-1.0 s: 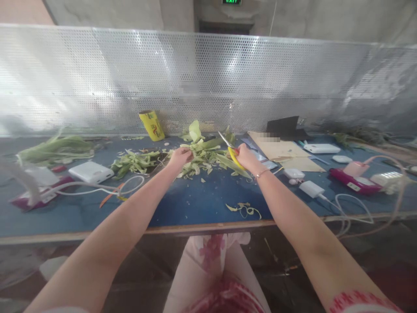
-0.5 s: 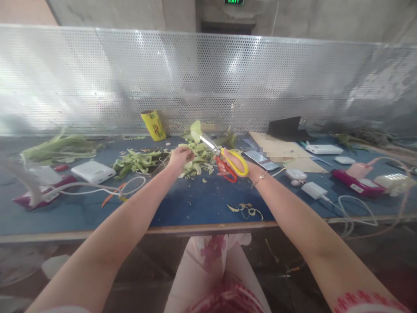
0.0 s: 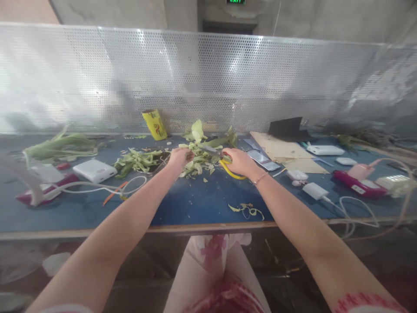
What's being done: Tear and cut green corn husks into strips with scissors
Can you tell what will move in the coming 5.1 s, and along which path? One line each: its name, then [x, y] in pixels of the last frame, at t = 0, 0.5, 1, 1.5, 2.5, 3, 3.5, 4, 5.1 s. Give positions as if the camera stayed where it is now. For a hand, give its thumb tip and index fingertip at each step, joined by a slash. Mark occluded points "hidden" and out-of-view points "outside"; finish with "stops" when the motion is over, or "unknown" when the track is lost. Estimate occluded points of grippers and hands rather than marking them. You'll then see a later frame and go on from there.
scissors with yellow and red handles: [222, 159] [222, 158] [221, 159] [221, 160] [223, 157] [222, 159] [222, 159] [222, 159] [231, 152]
right hand: [221, 164]/[222, 155] [222, 162]/[223, 155] [222, 162]/[223, 156] [222, 162]/[223, 157] [221, 161]/[224, 155] [217, 164]/[223, 156] [217, 164]/[223, 158] [219, 163]/[225, 158] [226, 153]/[232, 150]

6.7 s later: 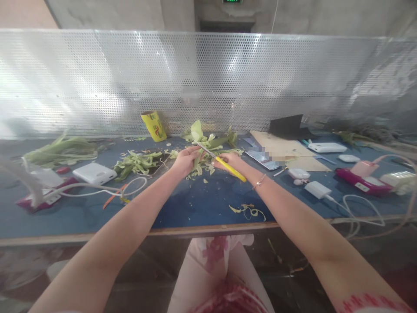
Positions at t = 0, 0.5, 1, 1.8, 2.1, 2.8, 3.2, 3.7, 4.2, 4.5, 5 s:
scissors with yellow and red handles: [220, 161] [220, 160] [219, 161] [222, 160] [226, 155] [223, 162] [223, 162] [223, 163] [223, 161] [222, 161] [226, 156]
bunch of narrow green husk strips: [198, 159] [200, 160] [199, 160] [199, 161] [196, 157] [192, 146] [192, 145] [198, 147] [200, 148] [201, 148] [204, 153]
left hand: [201, 154]/[202, 148] [204, 158]/[205, 151] [204, 159]/[204, 152] [204, 159]/[205, 151] [197, 155]/[195, 147] [193, 150]/[187, 145] [196, 149]/[188, 146] [204, 154]/[197, 148] [208, 157]/[201, 150] stops
right hand: [210, 166]/[214, 163] [210, 164]/[216, 164] [211, 167]/[214, 164] [210, 164]/[221, 166] [221, 149]/[220, 158] [220, 148]/[215, 165] [219, 148]/[213, 166] [218, 149]/[214, 165] [215, 149]/[213, 164] [216, 150]/[214, 164] [223, 143]/[220, 158]

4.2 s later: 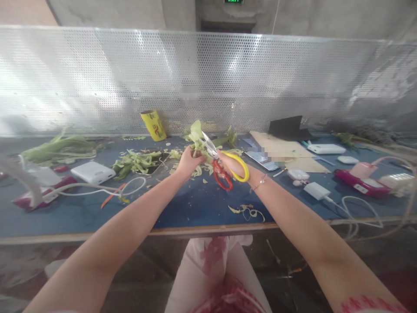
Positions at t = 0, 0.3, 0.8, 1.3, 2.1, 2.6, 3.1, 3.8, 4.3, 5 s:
bunch of narrow green husk strips: [200, 148] [201, 148] [204, 153] [205, 159] [197, 161] stops
left hand: [207, 157]/[201, 150] [208, 158]/[202, 150] [208, 156]/[201, 149] [205, 155]/[200, 149] [200, 149]/[198, 148] [201, 152]/[199, 150] [205, 155]/[199, 151] stops
right hand: [215, 149]/[212, 164] [216, 150]/[214, 164] [223, 144]/[220, 158] unknown

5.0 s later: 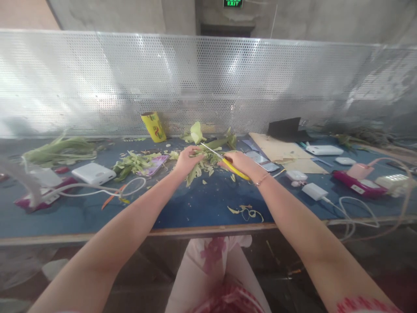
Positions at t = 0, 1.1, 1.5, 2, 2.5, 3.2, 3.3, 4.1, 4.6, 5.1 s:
scissors with yellow and red handles: [225, 162] [230, 176] [230, 179] stops
bunch of narrow green husk strips: [197, 165] [199, 166] [202, 168] [211, 161] [210, 161] [209, 162] [209, 162] [206, 170] [191, 162] [209, 169]
left hand: [205, 156]/[201, 152] [208, 156]/[203, 153] [216, 166]/[210, 157] [215, 163]/[211, 167] [217, 166]/[214, 167] [215, 166]/[211, 169] [214, 166]/[211, 170] [214, 160]/[211, 164] [186, 148]/[190, 150] [213, 162]/[212, 163]
right hand: [218, 164]/[226, 166] [226, 176]/[226, 174] [213, 162]/[209, 158] [220, 153]/[220, 153] [219, 155]/[218, 155] [215, 159]/[214, 157] [216, 160]/[214, 157] [214, 162]/[213, 157] [210, 167]/[210, 169] [211, 166]/[213, 170]

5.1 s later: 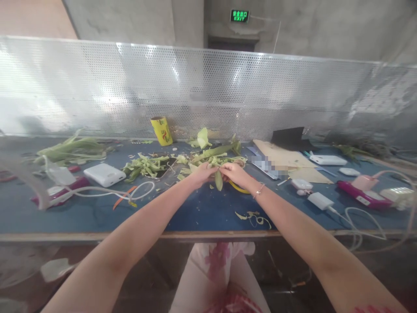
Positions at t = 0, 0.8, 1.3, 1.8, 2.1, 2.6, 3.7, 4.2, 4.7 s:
bunch of narrow green husk strips: [217, 174] [154, 162] [146, 164] [149, 162] stops
large pale green corn husk: [203, 137] [203, 137] [203, 137] [203, 137] [203, 137] [203, 137] [203, 137] [207, 134] [212, 129]
left hand: [221, 167]/[220, 168] [169, 150]/[152, 150] [165, 145]/[149, 144] [177, 145]/[162, 131] [193, 157]/[196, 148] [203, 172]/[204, 168] [202, 159]/[202, 150] unknown
right hand: [219, 171]/[220, 175] [217, 174]/[217, 176] [217, 177]/[216, 179] [217, 178]/[216, 180] [218, 175]/[217, 176] [226, 180]/[221, 174] [221, 177]/[217, 176] [223, 170]/[216, 173] [227, 154]/[226, 156]

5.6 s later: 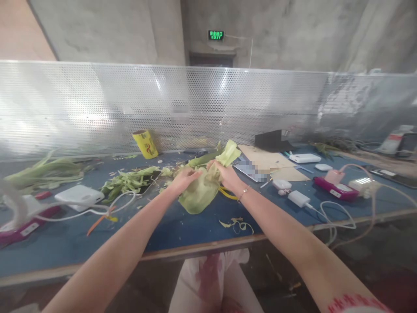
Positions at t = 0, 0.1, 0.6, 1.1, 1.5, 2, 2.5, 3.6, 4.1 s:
large pale green corn husk: [207, 181] [207, 182] [207, 180] [205, 182] [204, 186] [201, 191] [202, 182] [201, 182] [208, 190]
right hand: [214, 161]/[212, 163] [213, 162]/[211, 163] [218, 157]/[215, 159] [207, 169]/[207, 168] [207, 171]/[202, 175] [209, 179]/[205, 178] [207, 170]/[205, 172] [207, 170]/[212, 176] [208, 171]/[207, 171]

